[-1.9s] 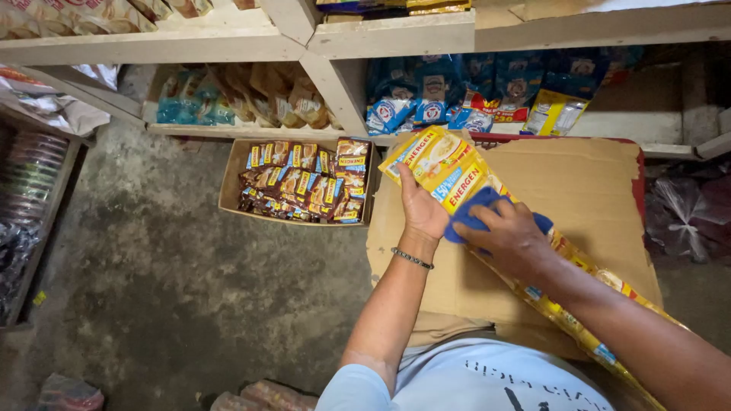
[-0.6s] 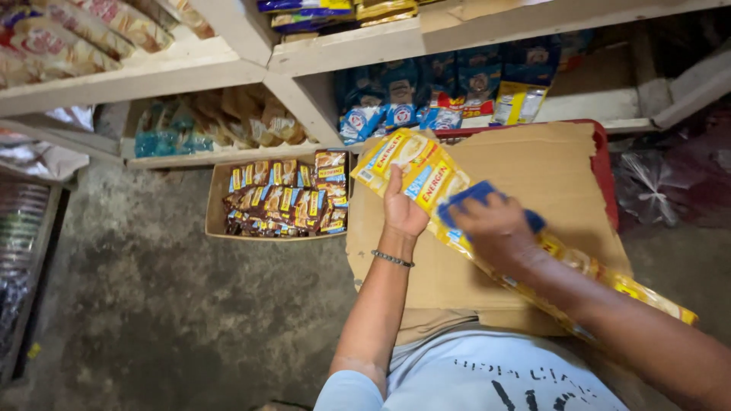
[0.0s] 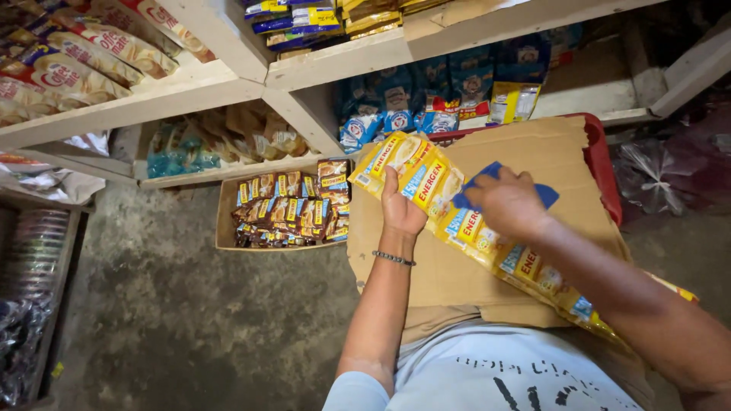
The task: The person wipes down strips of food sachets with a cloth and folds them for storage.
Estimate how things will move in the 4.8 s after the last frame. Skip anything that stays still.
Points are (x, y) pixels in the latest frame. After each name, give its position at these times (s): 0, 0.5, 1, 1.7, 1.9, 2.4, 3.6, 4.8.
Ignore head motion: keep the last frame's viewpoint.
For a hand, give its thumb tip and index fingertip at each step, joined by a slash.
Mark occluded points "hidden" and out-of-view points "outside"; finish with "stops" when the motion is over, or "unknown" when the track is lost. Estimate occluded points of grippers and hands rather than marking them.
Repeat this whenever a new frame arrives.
yellow Energen sachet strip: (493, 240) (492, 235) (500, 231) (494, 231) (494, 229) (493, 218) (488, 231) (519, 234)
blue cloth: (503, 190) (521, 187) (531, 207) (514, 210) (506, 178) (442, 191) (508, 197) (481, 217)
left hand: (387, 165)/(412, 149) (386, 165)/(411, 148) (379, 159)/(421, 142) (421, 191)/(443, 171) (417, 189)/(449, 168) (393, 187)/(436, 174) (412, 184)/(446, 169) (411, 185)/(461, 174)
right hand: (492, 207)/(472, 199) (509, 201)/(482, 190) (531, 210)/(528, 196) (514, 215)/(511, 203) (502, 185)/(502, 167) (427, 218)/(411, 198) (487, 200)/(484, 183) (467, 243)/(446, 221)

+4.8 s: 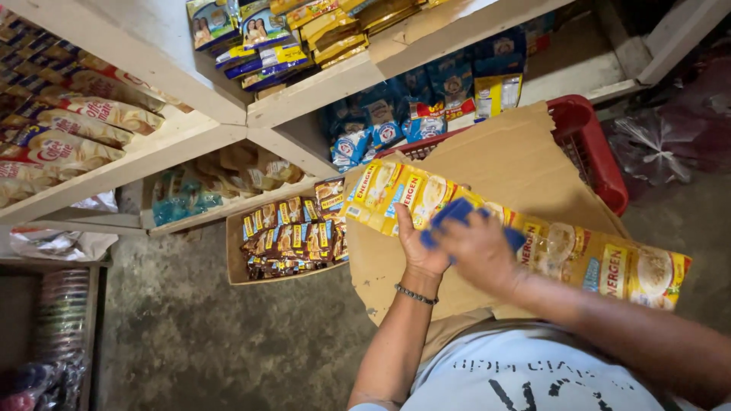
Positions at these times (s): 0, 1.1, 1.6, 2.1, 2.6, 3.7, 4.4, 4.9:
yellow Energen sachet strip: (508, 237) (490, 240) (485, 242) (487, 240) (496, 231) (483, 237) (473, 232) (476, 227)
blue cloth: (468, 226) (545, 215) (481, 196) (551, 203) (447, 207) (534, 210) (531, 207) (498, 247)
left hand: (395, 204)/(442, 186) (394, 205)/(431, 184) (398, 208)/(428, 189) (392, 208)/(426, 188) (388, 210)/(425, 191) (442, 213)/(453, 201) (421, 207)/(439, 195) (418, 205)/(437, 193)
right hand: (459, 253)/(434, 234) (529, 240)/(517, 229) (468, 208)/(460, 193) (523, 218)/(508, 209) (441, 241)/(419, 220) (524, 241)/(502, 223) (510, 230)/(501, 216) (480, 283)/(462, 272)

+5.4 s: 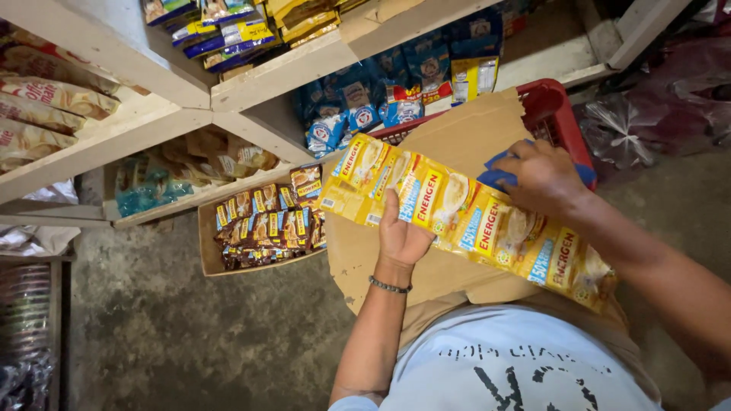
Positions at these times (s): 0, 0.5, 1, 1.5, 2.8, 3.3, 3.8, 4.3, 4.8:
blue cloth: (528, 171) (531, 167) (491, 205) (556, 258) (538, 203) (525, 183) (605, 197) (538, 185) (604, 202)
left hand: (389, 191)/(420, 174) (429, 205)/(440, 185) (416, 197)/(443, 186) (414, 200)/(437, 186) (424, 200)/(435, 186) stops
right hand: (503, 187)/(496, 167) (515, 195)/(499, 170) (473, 235)/(459, 217) (564, 298)/(524, 282) (512, 227)/(505, 204) (498, 205)/(490, 192) (563, 212)/(548, 205) (503, 207)/(495, 200) (574, 227)/(548, 222)

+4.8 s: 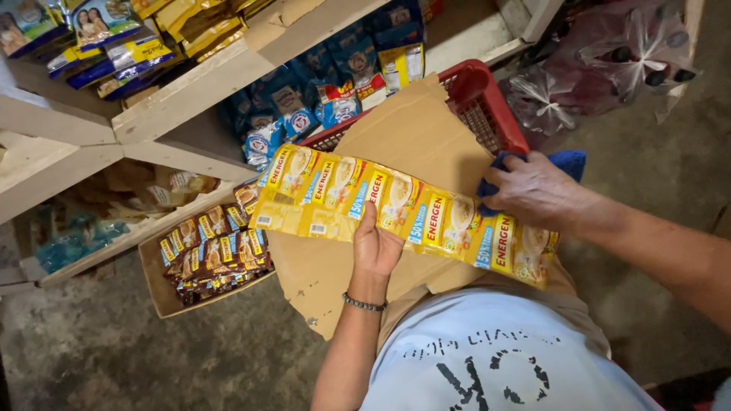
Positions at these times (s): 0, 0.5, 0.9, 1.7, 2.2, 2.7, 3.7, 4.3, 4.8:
blue cloth: (531, 177) (462, 249) (487, 191) (488, 213) (476, 205) (523, 159) (524, 250) (537, 252) (541, 247)
left hand: (366, 202)/(379, 183) (364, 198)/(379, 181) (361, 200)/(378, 182) (362, 200)/(379, 185) (361, 200)/(376, 182) (361, 202)/(379, 185) (354, 207)/(382, 185) (356, 204)/(380, 186) (349, 207)/(378, 186)
right hand: (509, 206)/(486, 204) (463, 280)/(449, 280) (480, 226)/(460, 215) (488, 239)/(455, 238) (474, 243)/(455, 230) (503, 189)/(491, 172) (495, 249)/(487, 205) (504, 249)/(495, 213) (507, 237)/(500, 217)

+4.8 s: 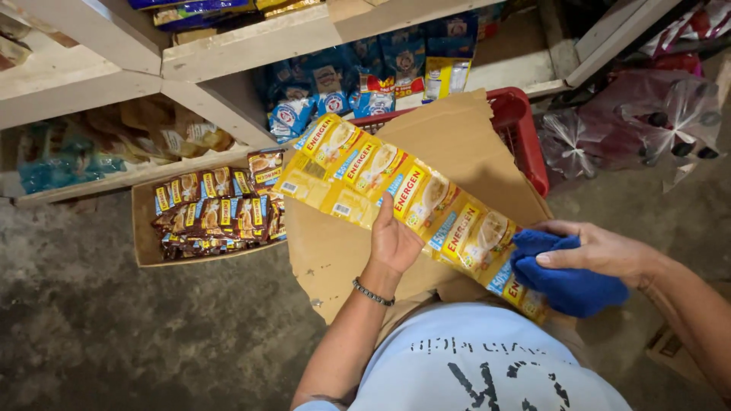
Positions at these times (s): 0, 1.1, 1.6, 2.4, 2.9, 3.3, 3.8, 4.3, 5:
yellow Energen sachet strip: (423, 208) (427, 208) (427, 222) (415, 224) (423, 222) (411, 222) (426, 223) stops
blue cloth: (565, 274) (566, 280) (568, 279) (565, 276) (570, 277) (602, 273) (618, 249) (537, 246) (534, 253)
left hand: (385, 193)/(417, 179) (395, 196)/(415, 183) (336, 188)/(364, 165) (306, 204)/(278, 192) (422, 240)/(407, 203) (429, 242)/(421, 210) (484, 282)/(479, 212) (487, 281)/(491, 219) (485, 285)/(491, 221)
right hand: (537, 256)/(527, 238) (554, 267)/(527, 243) (535, 255)/(534, 252) (537, 254)/(533, 253) (542, 250)/(534, 250) (564, 248)/(564, 249) (583, 232)/(583, 227) (511, 270)/(501, 243) (512, 273)/(498, 256)

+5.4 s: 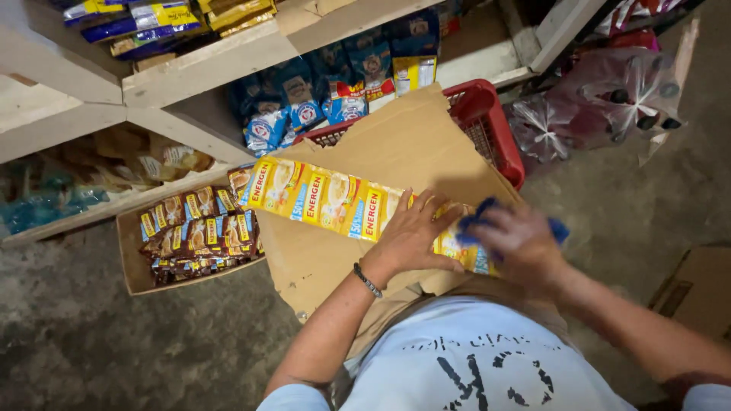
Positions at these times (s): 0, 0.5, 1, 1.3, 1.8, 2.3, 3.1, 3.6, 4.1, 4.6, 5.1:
yellow Energen sachet strip: (392, 215) (392, 212) (387, 211) (389, 212) (448, 245) (389, 192) (362, 172) (411, 205) (409, 209) (410, 208) (433, 230)
blue cloth: (508, 226) (515, 217) (539, 171) (570, 184) (471, 158) (502, 213) (479, 220) (551, 173) (517, 169) (507, 170) (542, 185)
brown cardboard sheet: (392, 205) (392, 205) (392, 205) (392, 205) (392, 205) (392, 205) (392, 205) (392, 205) (392, 205) (389, 203) (407, 199)
left hand: (460, 268)/(458, 204) (460, 271)/(460, 204) (468, 273)/(466, 203) (449, 262)/(465, 204) (486, 298)/(496, 198) (249, 116)/(349, 81) (203, 145)/(269, 81) (278, 204)/(287, 183) (281, 225)/(272, 218) (287, 234)/(268, 236) (297, 231)/(279, 231)
right hand: (484, 247)/(472, 226) (502, 240)/(493, 220) (531, 177)/(530, 165) (564, 172)/(553, 154) (497, 160)/(482, 158) (492, 195)/(465, 185) (462, 207)/(450, 191) (519, 158)/(511, 157) (476, 174)/(476, 150) (473, 167)/(470, 145) (501, 187)/(503, 160)

